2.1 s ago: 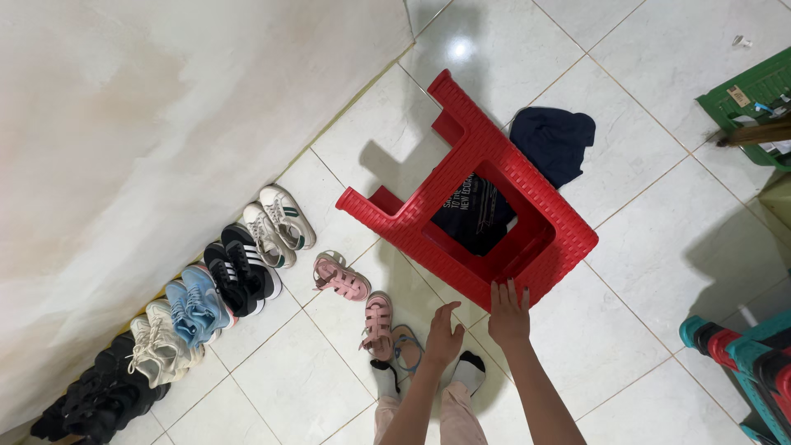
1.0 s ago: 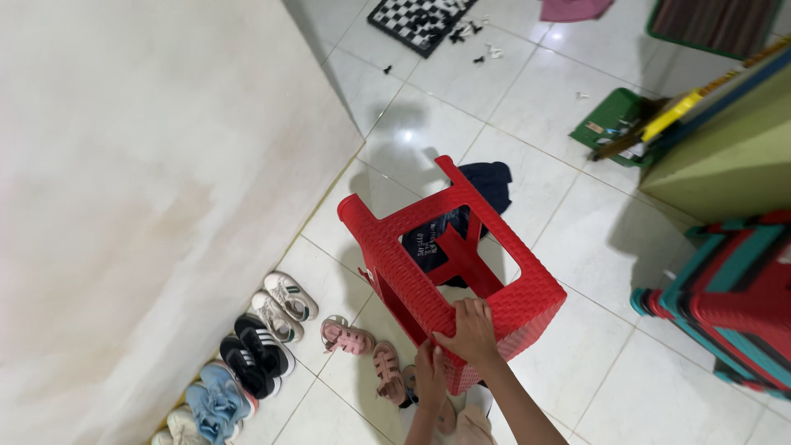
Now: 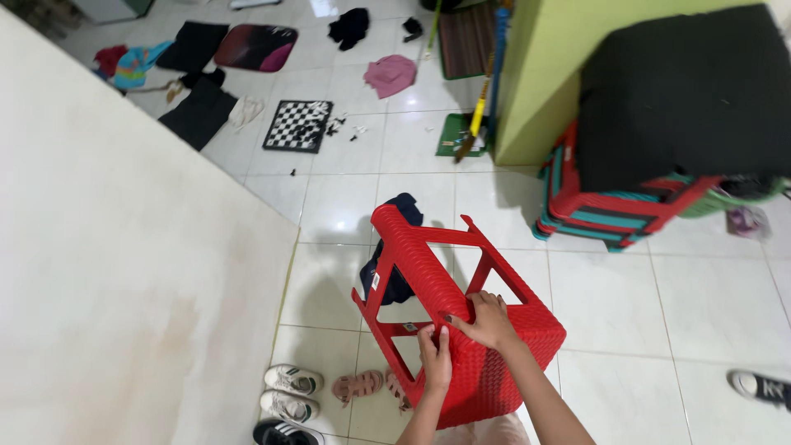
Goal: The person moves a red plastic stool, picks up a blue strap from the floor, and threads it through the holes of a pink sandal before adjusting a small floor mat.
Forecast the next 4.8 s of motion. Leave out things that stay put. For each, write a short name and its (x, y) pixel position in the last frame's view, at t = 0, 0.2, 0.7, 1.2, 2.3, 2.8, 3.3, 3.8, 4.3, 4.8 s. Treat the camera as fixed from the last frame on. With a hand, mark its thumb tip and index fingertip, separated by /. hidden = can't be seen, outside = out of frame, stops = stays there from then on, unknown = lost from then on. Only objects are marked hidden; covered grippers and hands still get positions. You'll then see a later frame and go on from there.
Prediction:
red plastic stool: (457, 315) (468, 329) (526, 381) outside outside outside outside outside outside hidden
left hand: (443, 328)/(437, 327) (452, 335)/(444, 332) (515, 364)/(503, 361) (602, 428)/(579, 415) outside outside outside outside outside unknown
right hand: (448, 321)/(471, 299) (461, 321)/(482, 307) (537, 361)/(557, 353) outside/(665, 443) outside outside outside unknown

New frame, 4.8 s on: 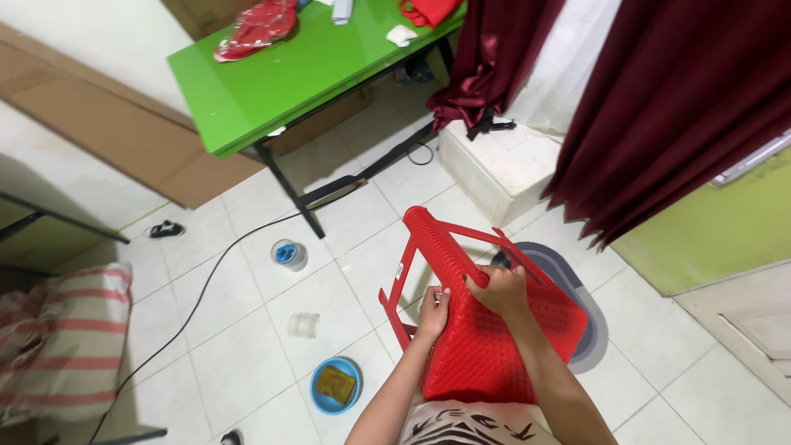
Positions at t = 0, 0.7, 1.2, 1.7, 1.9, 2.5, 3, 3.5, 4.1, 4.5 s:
red plastic stool: (482, 311) (499, 274) (513, 278) (543, 285) (548, 286) (560, 294) (554, 285) (565, 258) (570, 256) (572, 257)
left hand: (447, 290)/(445, 293) (474, 221)/(475, 225) (500, 231)/(495, 218) (531, 238)/(529, 227) (537, 248)/(527, 231) (549, 249)/(534, 234) (542, 239)/(529, 214) (528, 239)/(529, 210) (526, 237)/(518, 218) (526, 239)/(519, 219)
right hand: (466, 279)/(480, 269) (487, 206)/(505, 208) (514, 203)/(527, 212) (540, 219)/(554, 232) (548, 225)/(561, 234) (558, 225)/(568, 235) (562, 234)/(585, 222) (547, 255)/(572, 244) (549, 267)/(578, 251) (551, 269)/(579, 251)

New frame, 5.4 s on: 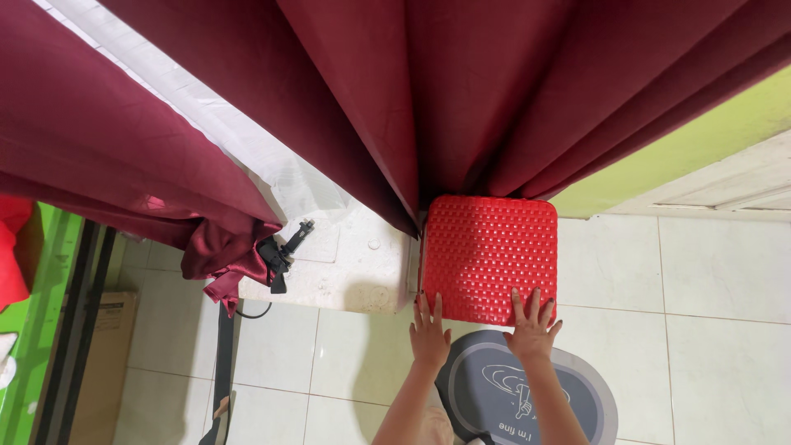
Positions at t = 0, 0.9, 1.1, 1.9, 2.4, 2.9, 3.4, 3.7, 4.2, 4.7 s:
red plastic stool: (489, 261) (444, 260) (444, 260) (444, 260) (444, 260) (444, 260) (444, 260) (444, 260) hidden hidden
left hand: (448, 332)/(436, 294) (477, 384)/(468, 338) (487, 405)/(483, 354) outside outside outside unknown
right hand: (506, 337)/(515, 291) (520, 400)/(541, 356) (524, 431)/(552, 386) outside outside outside unknown

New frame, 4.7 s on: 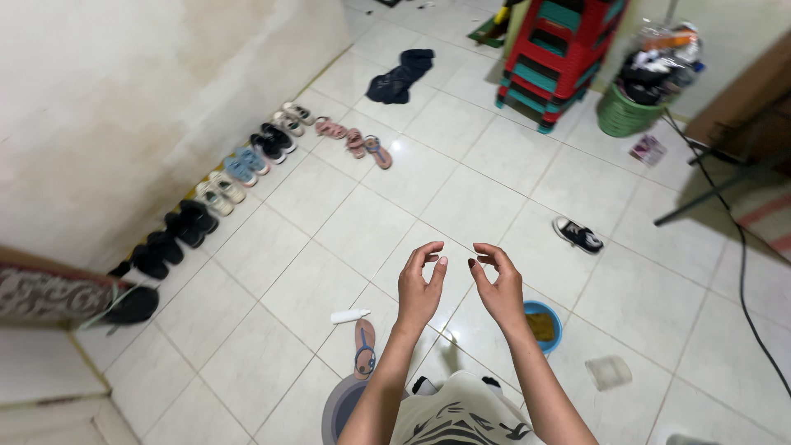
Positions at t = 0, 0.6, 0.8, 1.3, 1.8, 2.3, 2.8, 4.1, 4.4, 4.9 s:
left hand: (446, 258)/(442, 244) (474, 239)/(467, 218) (484, 221)/(476, 202) (497, 163)/(489, 148) (462, 113)/(455, 103) (413, 62)/(409, 58) (373, 37)/(370, 35) (342, 58)/(340, 59) (351, 85)/(347, 86) (366, 129)/(362, 130)
right hand: (471, 262)/(476, 246) (501, 244)/(510, 229) (512, 222)/(519, 208) (520, 167)/(524, 155) (484, 116)/(485, 106) (436, 74)/(436, 67) (396, 43)/(396, 38) (364, 64)/(363, 64) (369, 87)/(370, 87) (382, 123)/(381, 124)

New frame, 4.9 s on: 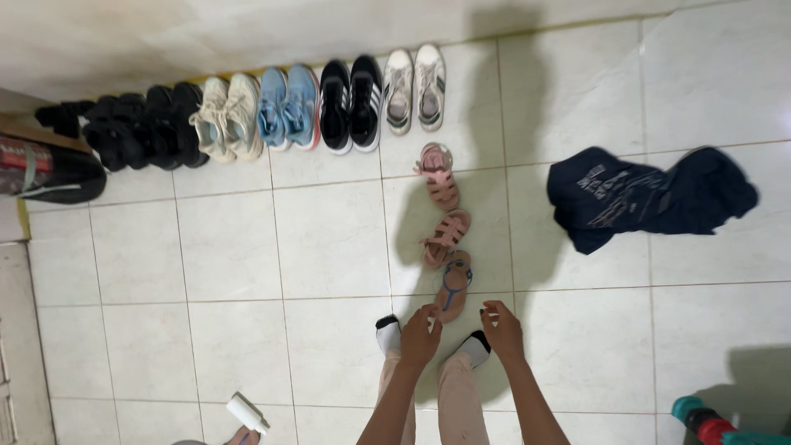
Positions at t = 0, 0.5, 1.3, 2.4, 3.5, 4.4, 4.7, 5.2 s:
pink sandal with blue strap: (454, 286) (454, 286) (457, 280) (438, 299) (528, 369) (598, 24) outside outside
left hand: (440, 321)/(437, 308) (438, 311)/(434, 300) (453, 300)/(451, 290) (448, 320)/(450, 310) (497, 411)/(488, 399) (494, 86)/(482, 46) outside outside
right hand: (484, 313)/(485, 304) (467, 295)/(472, 285) (464, 287)/(470, 277) (458, 321)/(455, 312) (594, 428)/(577, 411) outside/(769, 92) outside unknown

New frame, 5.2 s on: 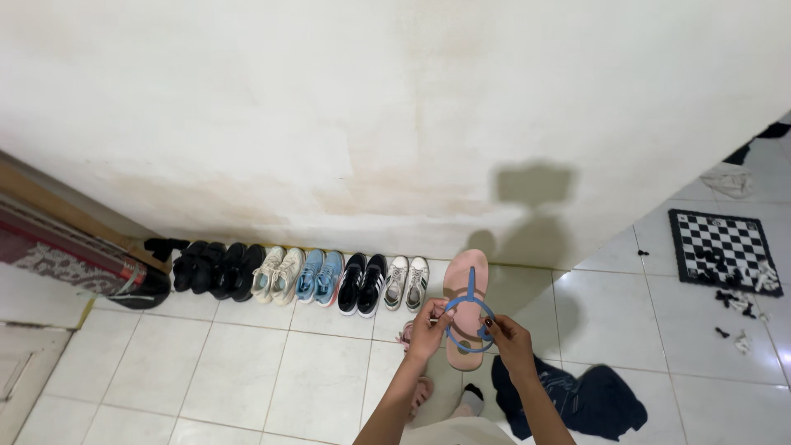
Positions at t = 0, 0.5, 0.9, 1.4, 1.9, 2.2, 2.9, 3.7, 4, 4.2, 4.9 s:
pink sandal with blue strap: (466, 309) (491, 287) (477, 282) (462, 284) (456, 295) (453, 295) (447, 293) (448, 291) (447, 286) (444, 280) (444, 280)
left hand: (452, 313)/(450, 304) (467, 306)/(466, 298) (460, 314)/(459, 305) (452, 319)/(450, 311) (447, 323)/(445, 319) (445, 319)/(443, 316) (443, 318)/(441, 314) (444, 316)/(440, 312) (446, 313)/(443, 311) (447, 312)/(446, 310) (439, 297)/(441, 293)
right hand: (487, 322)/(482, 320) (507, 313)/(499, 305) (493, 319)/(486, 314) (478, 321)/(473, 316) (468, 325)/(465, 320) (466, 323)/(462, 317) (460, 321)/(457, 316) (454, 322)/(460, 313) (456, 318)/(461, 310) (457, 313)/(458, 308) (461, 288)/(457, 289)

